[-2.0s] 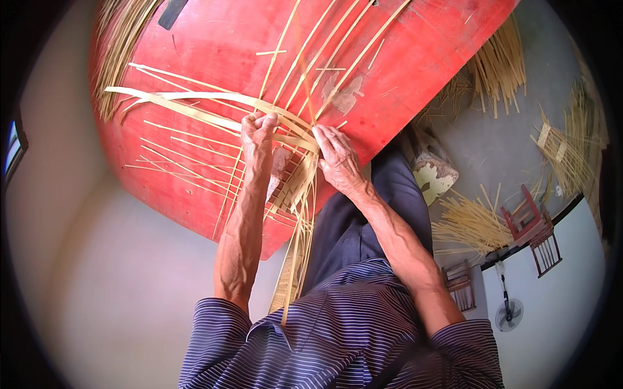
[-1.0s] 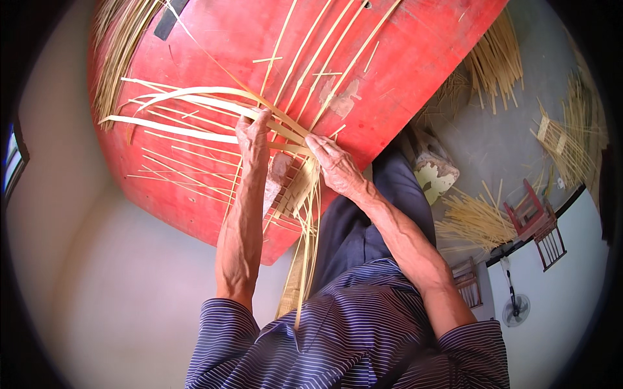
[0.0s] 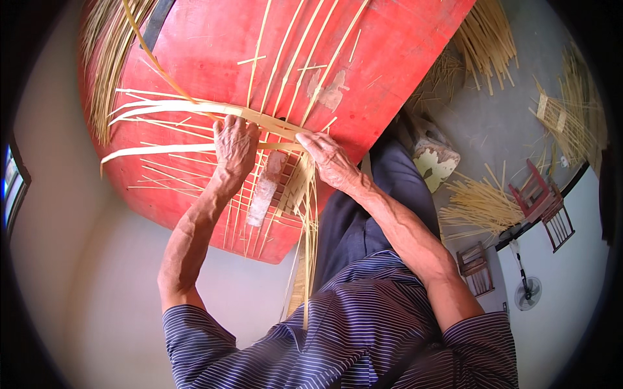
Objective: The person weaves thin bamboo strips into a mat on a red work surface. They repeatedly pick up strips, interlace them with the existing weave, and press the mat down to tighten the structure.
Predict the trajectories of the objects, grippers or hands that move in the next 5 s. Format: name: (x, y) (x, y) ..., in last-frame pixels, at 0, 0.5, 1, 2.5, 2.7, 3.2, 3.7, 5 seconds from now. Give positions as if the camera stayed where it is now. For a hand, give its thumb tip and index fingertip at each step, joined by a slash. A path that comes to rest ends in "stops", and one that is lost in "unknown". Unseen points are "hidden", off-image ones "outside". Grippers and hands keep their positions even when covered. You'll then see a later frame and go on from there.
left hand: (257, 133)/(254, 125) (254, 95)/(257, 78) (311, 82)/(317, 79) (291, 155)/(290, 152) (297, 159)/(296, 153) (299, 160)/(298, 150) (298, 159)/(296, 149) (242, 129)/(249, 132)
right hand: (315, 153)/(300, 134) (314, 156)/(289, 145) (318, 156)/(294, 145) (313, 150)/(298, 131) (312, 151)/(298, 130) (309, 147)/(309, 126) (302, 146)/(303, 137) (303, 148)/(290, 131)

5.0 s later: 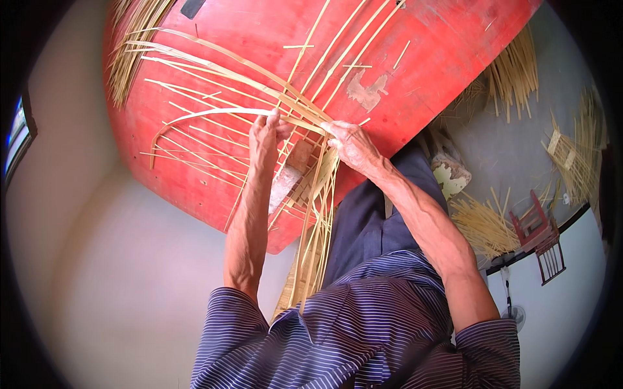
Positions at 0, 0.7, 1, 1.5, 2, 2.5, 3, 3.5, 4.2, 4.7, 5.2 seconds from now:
partly woven bamboo mat with long loose strips: (295, 150) (299, 145) (297, 147) (298, 147) (299, 141) (290, 136) (285, 143) (288, 138) (293, 139) stops
left hand: (277, 112)/(282, 116) (279, 116)/(278, 109) (285, 98)/(271, 105) (280, 86)/(283, 85) (292, 84)/(293, 72) (292, 83)/(297, 75) (306, 129)/(308, 123) (310, 148)/(315, 149) (278, 113)/(284, 97) (281, 108)/(267, 94) (269, 95)/(267, 81)
right hand: (333, 141)/(323, 123) (332, 142)/(325, 124) (330, 141)/(319, 123) (331, 140)/(319, 124) (340, 102)/(340, 89) (310, 117)/(310, 93) (319, 130)/(316, 113) (320, 129)/(322, 120) (321, 130)/(315, 111) (321, 129)/(307, 106) (321, 124)/(304, 104)

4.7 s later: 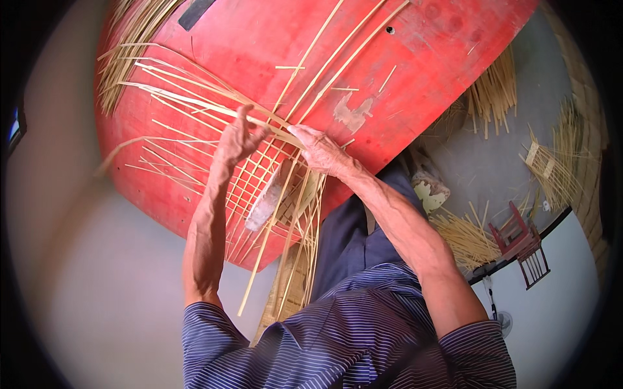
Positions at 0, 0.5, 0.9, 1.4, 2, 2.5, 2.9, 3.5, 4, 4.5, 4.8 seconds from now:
partly woven bamboo mat with long loose strips: (276, 159) (279, 159) (277, 160) (276, 161) (278, 159) (275, 156) (277, 159) (273, 167) (288, 165) (283, 166) (275, 166)
left hand: (267, 128)/(253, 114) (256, 115)/(254, 101) (254, 110)/(256, 102) (272, 102)/(270, 98) (270, 93)/(270, 84) (272, 92)/(268, 85) (278, 143)/(283, 132) (308, 136)/(297, 123) (314, 130)/(305, 120) (299, 130)/(296, 125) (252, 116)/(265, 120)
right hand: (305, 149)/(292, 126) (305, 145)/(290, 125) (306, 144)/(290, 124) (306, 148)/(290, 129) (318, 103)/(317, 94) (273, 113)/(278, 100) (283, 108)/(285, 92) (302, 129)/(297, 124) (311, 131)/(311, 121) (311, 134)/(306, 127) (306, 139)/(293, 118)

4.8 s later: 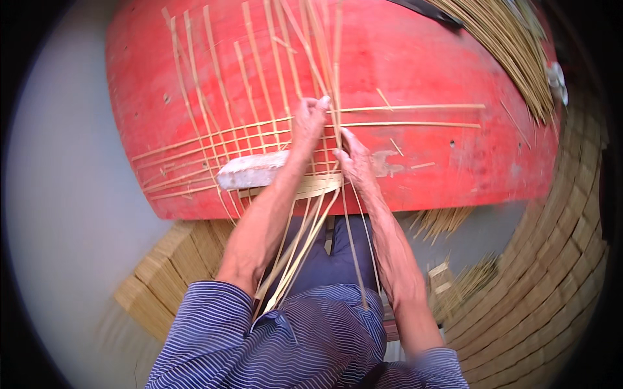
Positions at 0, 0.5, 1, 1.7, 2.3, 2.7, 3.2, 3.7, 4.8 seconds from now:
partly woven bamboo mat with long loose strips: (294, 148) (301, 143) (298, 140) (301, 139) (303, 141) (306, 141) (305, 143) (289, 146) (285, 148)
left hand: (326, 98)/(322, 107) (318, 80)/(312, 85) (322, 92)/(332, 87) (350, 95)/(335, 85) (358, 86)/(351, 74) (357, 90)/(356, 90) (362, 88)/(349, 66) (336, 131)/(333, 118) (338, 126)/(335, 113)
right hand: (338, 151)/(342, 128) (332, 151)/(337, 128) (327, 150)/(334, 127) (330, 150)/(335, 125) (362, 131)/(364, 120) (360, 107)/(353, 102) (338, 105)/(349, 93) (353, 131)/(348, 120) (344, 135)/(345, 126)

